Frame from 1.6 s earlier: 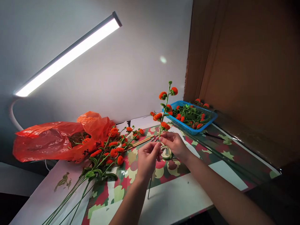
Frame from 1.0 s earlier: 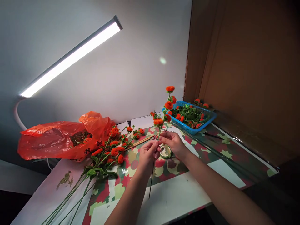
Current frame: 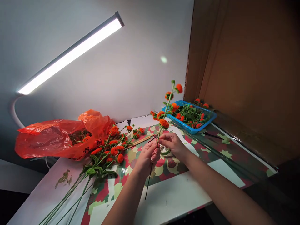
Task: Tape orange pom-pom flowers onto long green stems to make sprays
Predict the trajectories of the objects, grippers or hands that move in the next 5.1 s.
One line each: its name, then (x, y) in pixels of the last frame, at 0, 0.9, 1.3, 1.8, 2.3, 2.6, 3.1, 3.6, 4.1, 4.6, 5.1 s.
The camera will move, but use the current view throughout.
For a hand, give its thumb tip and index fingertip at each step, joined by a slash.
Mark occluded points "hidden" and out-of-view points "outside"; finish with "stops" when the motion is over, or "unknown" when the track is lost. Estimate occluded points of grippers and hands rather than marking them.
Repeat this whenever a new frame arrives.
orange pom-pom flower spray on long green stem: (160, 130) (158, 129) (162, 130) (161, 130) (157, 130) (160, 130) (160, 131) (161, 130) (167, 126) stops
left hand: (157, 142)/(158, 147) (157, 141)/(157, 145) (162, 142)/(162, 146) (159, 143)/(160, 148) (160, 143)/(160, 146) (160, 143)/(159, 148) (161, 142)/(162, 146) (160, 139)/(163, 144) (153, 113)/(158, 112) (149, 115)/(149, 117) (149, 106)/(149, 110)
right hand: (157, 140)/(157, 144) (158, 139)/(157, 142) (159, 137)/(163, 140) (159, 141)/(159, 146) (157, 139)/(156, 141) (159, 139)/(159, 143) (158, 138)/(160, 141) (160, 135)/(162, 139) (167, 130)/(168, 133) stops

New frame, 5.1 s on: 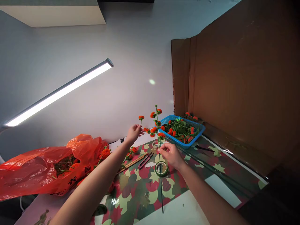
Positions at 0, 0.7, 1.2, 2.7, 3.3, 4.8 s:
orange pom-pom flower spray on long green stem: (159, 145) (159, 144) (158, 145) (155, 146) (154, 147) (154, 149)
single orange pom-pom flower sprig: (141, 119) (141, 125) (151, 142) (152, 143) (150, 144) (157, 144)
left hand: (141, 125)/(142, 128) (145, 135)/(146, 137) (157, 154)/(157, 153) (158, 158)/(156, 153) (158, 157)/(157, 156) (155, 159)/(156, 165)
right hand: (158, 149)/(161, 152) (158, 149)/(160, 152) (157, 150)/(159, 153) (156, 151)/(155, 155) (155, 152)/(154, 155) (154, 155)/(155, 154)

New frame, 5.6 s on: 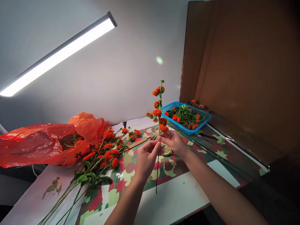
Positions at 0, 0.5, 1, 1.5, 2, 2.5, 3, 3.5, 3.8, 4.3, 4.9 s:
orange pom-pom flower spray on long green stem: (159, 130) (159, 134) (157, 133) (160, 133) (157, 135) (154, 137) (152, 137) (152, 138) (152, 139) (157, 134) (160, 135)
single orange pom-pom flower sprig: (163, 129) (157, 129) (157, 128) (164, 129) (162, 127) (152, 133) (147, 135) (147, 136) (147, 136) (152, 131) hidden
left hand: (161, 143)/(162, 145) (159, 144)/(160, 148) (158, 143)/(160, 147) (159, 143)/(161, 150) (156, 142)/(157, 147) (158, 140)/(149, 129) (151, 138)/(146, 133) (148, 142)/(151, 140) (149, 141)/(150, 140) (159, 146)/(159, 147) (157, 149)/(159, 152)
right hand: (157, 139)/(159, 139) (158, 141)/(158, 143) (158, 139)/(157, 142) (158, 141)/(160, 144) (157, 140)/(155, 144) (153, 146)/(156, 150) (152, 146)/(156, 151) (152, 147)/(156, 151) (152, 147)/(156, 151) (155, 142)/(158, 146) (158, 147)/(154, 147)

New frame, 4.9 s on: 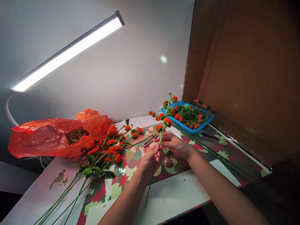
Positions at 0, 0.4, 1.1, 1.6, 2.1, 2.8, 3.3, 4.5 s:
orange pom-pom flower spray on long green stem: (162, 133) (165, 133) (161, 131) (162, 130) (161, 129) (161, 130) (161, 130) (156, 131)
left hand: (159, 146)/(161, 149) (161, 147)/(161, 151) (159, 142)/(160, 146) (162, 143)/(162, 148) (159, 143)/(160, 150) (164, 145)/(163, 149) (162, 145)/(163, 148) (157, 133)/(157, 135)
right hand: (160, 145)/(156, 144) (163, 148)/(160, 144) (158, 138)/(160, 139) (159, 139)/(162, 142) (159, 140)/(158, 141) (158, 140)/(162, 143) (160, 140)/(161, 144) (158, 143)/(160, 145)

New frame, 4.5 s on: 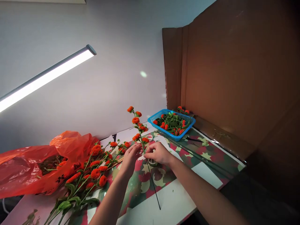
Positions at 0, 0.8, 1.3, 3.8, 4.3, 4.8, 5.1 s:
green artificial leaf: hidden hidden hidden hidden hidden (170, 101) (162, 117)
left hand: (143, 146)/(143, 148) (146, 143)/(148, 145) (145, 144)/(148, 145) (152, 136)/(151, 134) (176, 119)/(173, 117) (174, 106)/(172, 106) (170, 121)/(165, 122)

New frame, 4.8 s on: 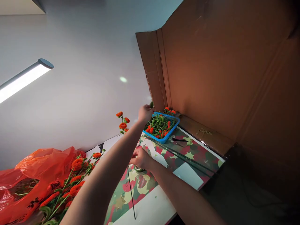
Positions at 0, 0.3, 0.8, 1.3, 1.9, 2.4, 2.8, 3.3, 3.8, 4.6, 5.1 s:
orange pom-pom flower spray on long green stem: (128, 154) (128, 155) (125, 153) (124, 151) (125, 154) (123, 154) (123, 155) (121, 153) (120, 147) (122, 151) (119, 152)
green artificial leaf: (151, 105) (137, 124) (122, 159) (124, 161) (120, 161) (119, 162) (119, 160) (116, 160) (122, 159) stops
left hand: (155, 109)/(154, 110) (144, 128)/(141, 129) (122, 169)/(119, 169) (125, 171)/(122, 168) (125, 171)/(125, 166) (124, 170)/(124, 167) (126, 171)/(125, 166) (120, 170)/(119, 166) (119, 173)/(121, 168) (122, 170)/(125, 172) (118, 172)/(120, 176)

